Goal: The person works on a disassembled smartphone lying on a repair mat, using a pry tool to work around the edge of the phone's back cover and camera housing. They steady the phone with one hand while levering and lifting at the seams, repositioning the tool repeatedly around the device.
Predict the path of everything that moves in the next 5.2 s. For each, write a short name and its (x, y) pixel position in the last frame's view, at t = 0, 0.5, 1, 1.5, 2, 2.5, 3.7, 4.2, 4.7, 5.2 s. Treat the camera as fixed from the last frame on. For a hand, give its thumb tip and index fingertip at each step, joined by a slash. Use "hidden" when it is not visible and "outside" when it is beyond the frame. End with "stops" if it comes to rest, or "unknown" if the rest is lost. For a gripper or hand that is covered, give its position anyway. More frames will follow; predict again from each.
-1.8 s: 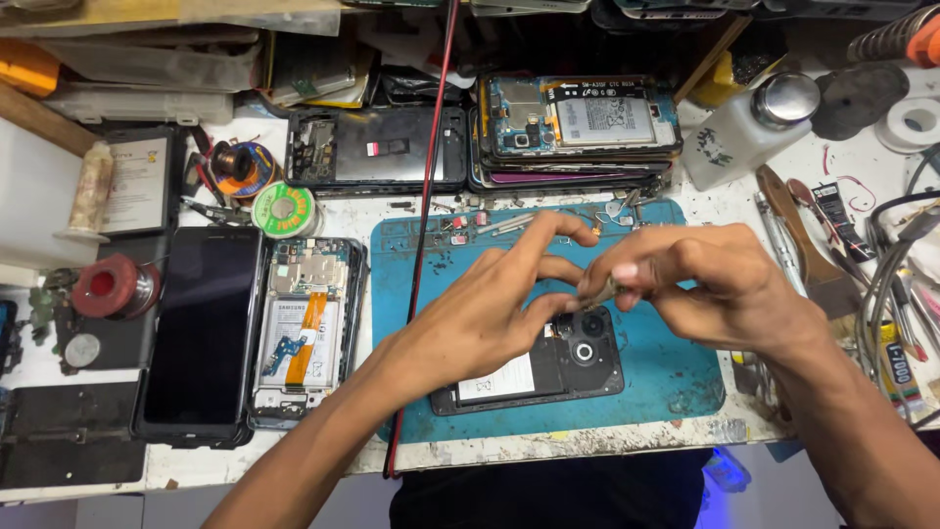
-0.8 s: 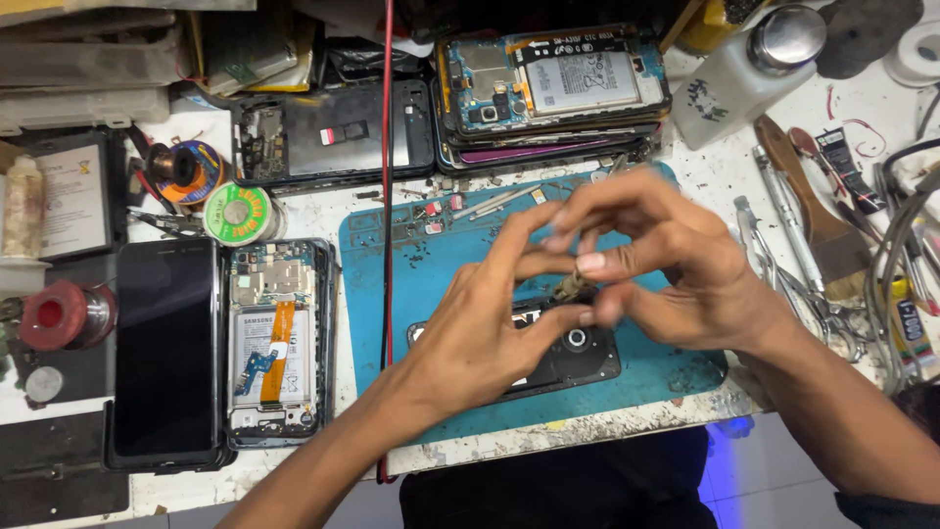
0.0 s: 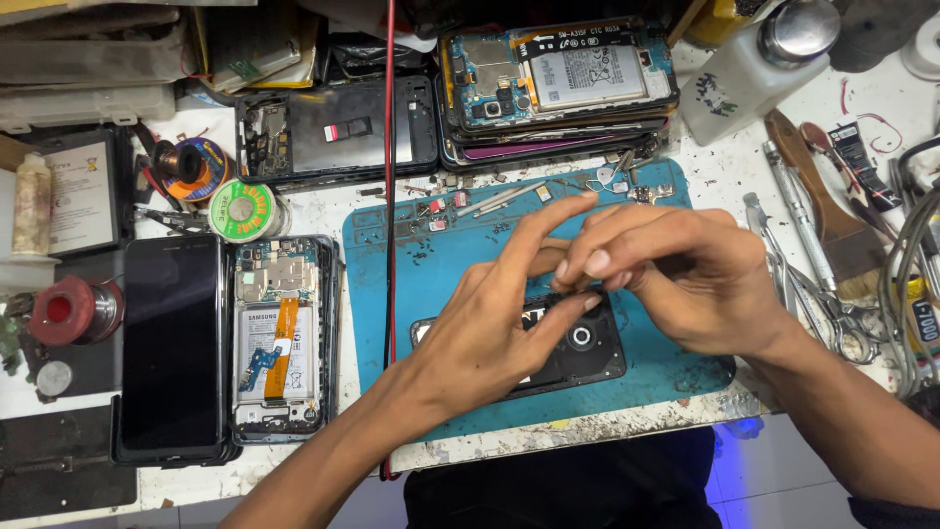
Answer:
cream-handled precision screwdriver: (579, 281) (582, 279) (608, 286) (598, 285) (597, 267) (611, 251) (758, 325) (739, 318) (721, 351) (700, 327)
left hand: (600, 309)/(590, 188) (550, 413)/(556, 239) (569, 413)/(569, 232) (585, 324)/(574, 218) (584, 333)/(554, 213) (573, 330)/(556, 223) (568, 237)/(582, 190) (626, 314)/(648, 274) (674, 375)/(694, 333) (684, 384)/(685, 321)
right hand: (602, 270)/(597, 264) (599, 318)/(607, 278) (627, 288)/(618, 275) (618, 288)/(609, 277) (613, 285)/(600, 253) (611, 271)/(608, 211) (721, 334)/(849, 297) (704, 336)/(812, 290) (702, 373)/(780, 349) (709, 331)/(742, 313)

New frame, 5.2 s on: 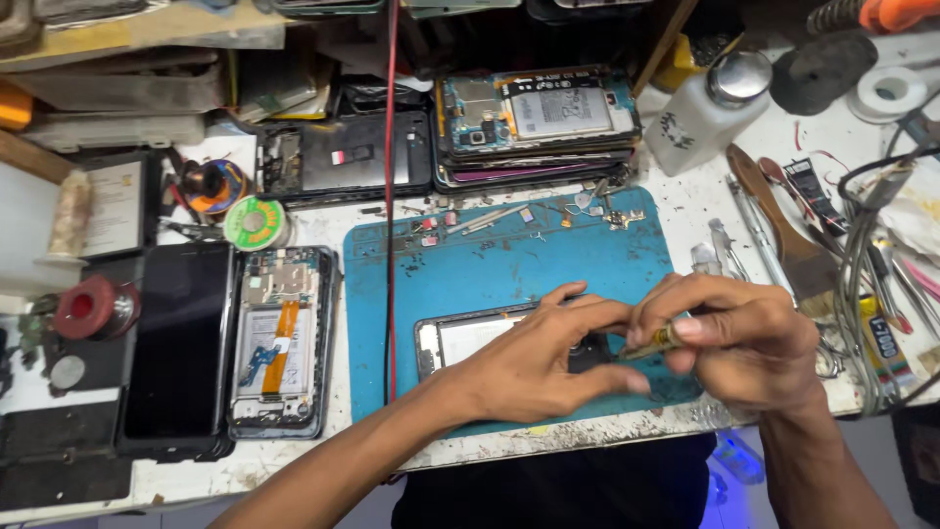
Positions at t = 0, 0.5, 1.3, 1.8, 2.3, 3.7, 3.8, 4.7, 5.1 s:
cream-handled precision screwdriver: (655, 341) (661, 345) (677, 353) (667, 352) (659, 344) (706, 282) (695, 285) (658, 307) (634, 321)
left hand: (643, 396)/(647, 338) (625, 359)/(638, 291) (636, 386)/(659, 296) (610, 421)/(640, 283) (604, 418)/(641, 287) (541, 248)/(549, 205) (539, 243)/(550, 207) (541, 243)/(551, 195) (582, 279)/(601, 218)
right hand: (668, 348)/(684, 324) (692, 383)/(694, 330) (682, 358)/(693, 344) (685, 382)/(695, 342) (693, 352)/(705, 330) (692, 294)/(771, 250) (673, 301)/(737, 252) (634, 336)/(696, 273) (643, 384)/(663, 303)

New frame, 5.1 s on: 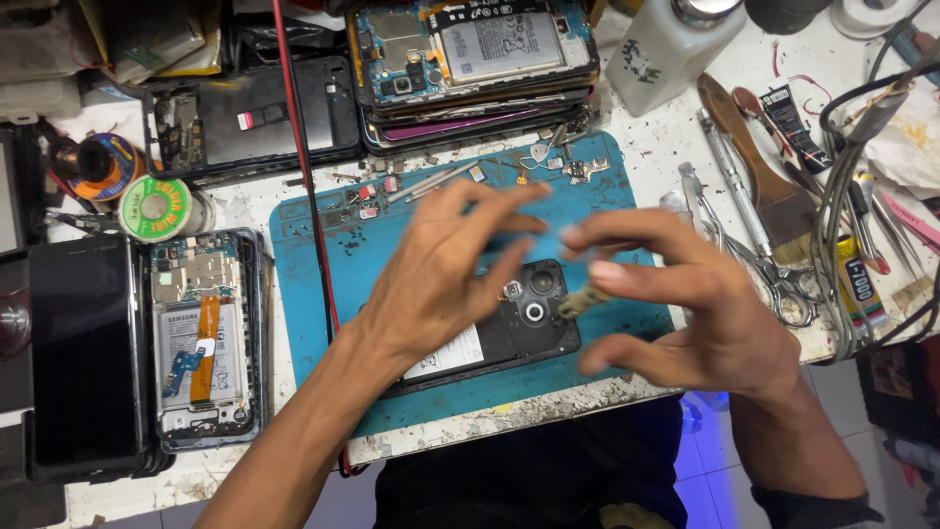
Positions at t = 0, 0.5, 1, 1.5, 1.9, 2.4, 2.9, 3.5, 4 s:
cream-handled precision screwdriver: (585, 300) (578, 304) (597, 297) (589, 305) (591, 300) (595, 310) (626, 277) (644, 311) (596, 366)
left hand: (531, 252)/(546, 182) (575, 334)/(591, 212) (593, 347)/(582, 215) (597, 341)/(601, 217) (594, 357)/(615, 228) (553, 363)/(582, 234) (552, 340)/(581, 239) (502, 230)/(514, 178) (498, 216)/(507, 166)
right hand: (598, 363)/(612, 281) (587, 354)/(602, 294) (614, 291)/(622, 274) (604, 327)/(622, 293) (626, 301)/(620, 293) (600, 352)/(626, 294) (610, 305)/(677, 228) (636, 346)/(707, 289) (630, 435)/(622, 365)

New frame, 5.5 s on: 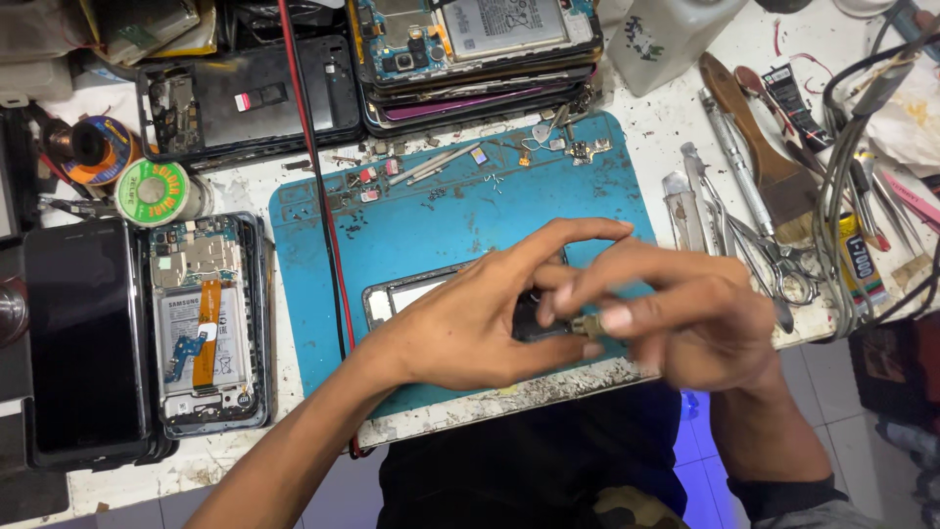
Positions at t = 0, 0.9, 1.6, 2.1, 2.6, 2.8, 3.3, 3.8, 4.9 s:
cream-handled precision screwdriver: (590, 325) (606, 324) (640, 302) (705, 264) (709, 272) (721, 262) (730, 253) (780, 238) (674, 263)
black smartphone with exposed white battery: (473, 312) (473, 312) (473, 312) (473, 312) (473, 312) (473, 312) (476, 309) (487, 312) (453, 328)
left hand: (605, 358)/(636, 219) (558, 362)/(583, 229) (562, 366)/(567, 293) (550, 275)/(527, 259) (485, 197)/(488, 177) (485, 206)/(485, 186) (498, 357)/(494, 246) (484, 327)/(456, 306) (415, 395)/(329, 317)
right hand: (613, 350)/(623, 313) (655, 370)/(643, 327) (638, 321)/(701, 258) (681, 275)/(788, 235) (688, 282)/(794, 251) (698, 271)/(806, 239) (706, 260)/(818, 228) (765, 241)/(889, 212) (659, 271)/(743, 219)

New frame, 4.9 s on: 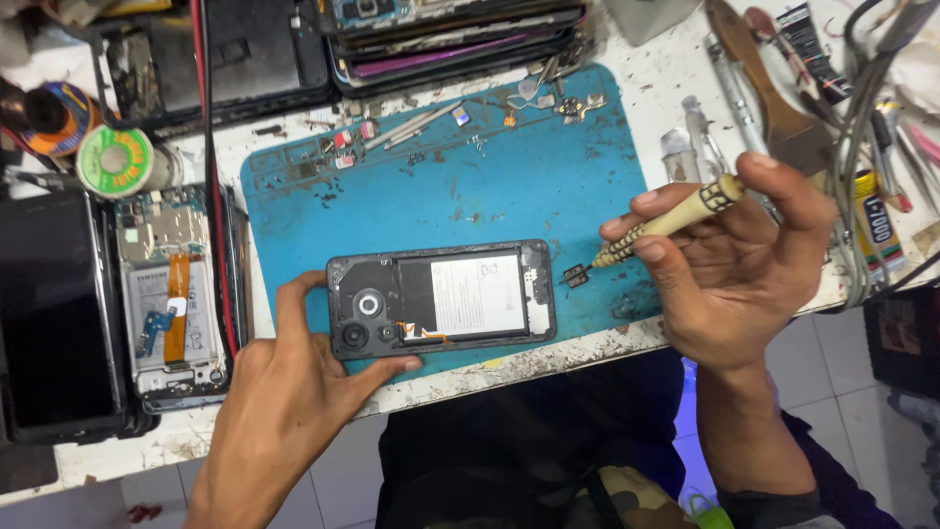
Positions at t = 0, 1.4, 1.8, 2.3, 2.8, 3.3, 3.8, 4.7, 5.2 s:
cream-handled precision screwdriver: (667, 223) (627, 274) (576, 344) (576, 336) (566, 359) (560, 336) (541, 318) (573, 316) (619, 285)
left hand: (399, 366)/(312, 288) (465, 352)/(516, 303) (538, 386)/(554, 319) (523, 361)/(559, 344) (531, 369)/(548, 323) (534, 368)/(561, 338) (526, 345)/(539, 324) (518, 354)/(545, 259) (527, 355)/(537, 272)
right hand: (652, 233)/(742, 171) (637, 330)/(666, 275) (590, 414)/(588, 367) (577, 368)/(566, 324) (556, 399)/(532, 350) (569, 380)/(574, 349) (530, 377)/(523, 342) (623, 369)/(616, 349) (611, 307)/(646, 249)

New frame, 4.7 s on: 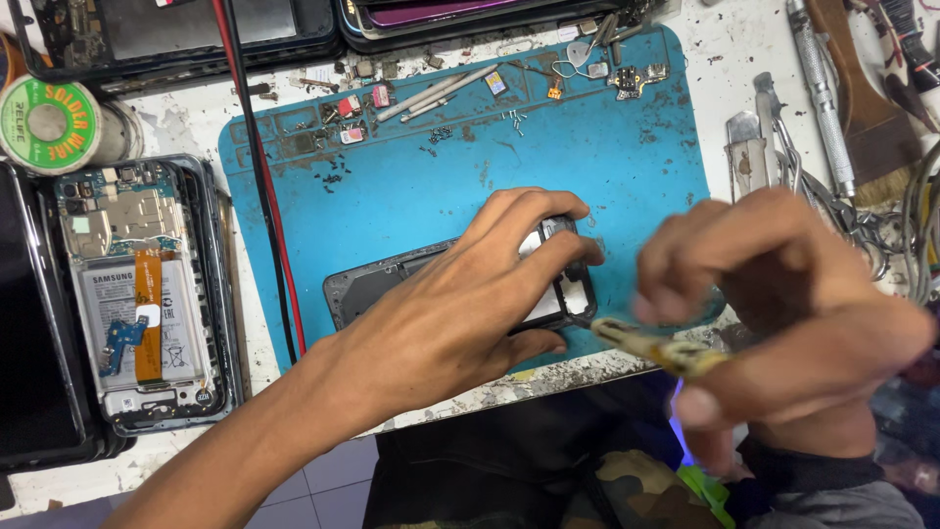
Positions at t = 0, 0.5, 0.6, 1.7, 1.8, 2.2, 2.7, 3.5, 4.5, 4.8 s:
cream-handled precision screwdriver: (658, 348) (695, 302) (723, 287) (751, 225) (752, 224) (765, 201) (730, 220) (650, 294) (664, 268) (638, 300)
left hand: (554, 362)/(595, 260) (567, 365)/(584, 274) (577, 341)/(579, 280) (554, 147)/(555, 121) (547, 148)/(553, 119) (543, 323)/(528, 224) (549, 373)/(556, 298) (552, 367)/(551, 289) (620, 309)/(561, 192) (592, 316)/(613, 213)
right hand: (726, 420)/(718, 395) (675, 321)/(746, 269) (703, 301)/(786, 236) (704, 237)/(845, 177) (704, 237)/(845, 176) (690, 220)/(905, 124) (672, 241)/(857, 146) (656, 332)/(704, 295) (641, 334)/(650, 274) (654, 323)/(653, 307)

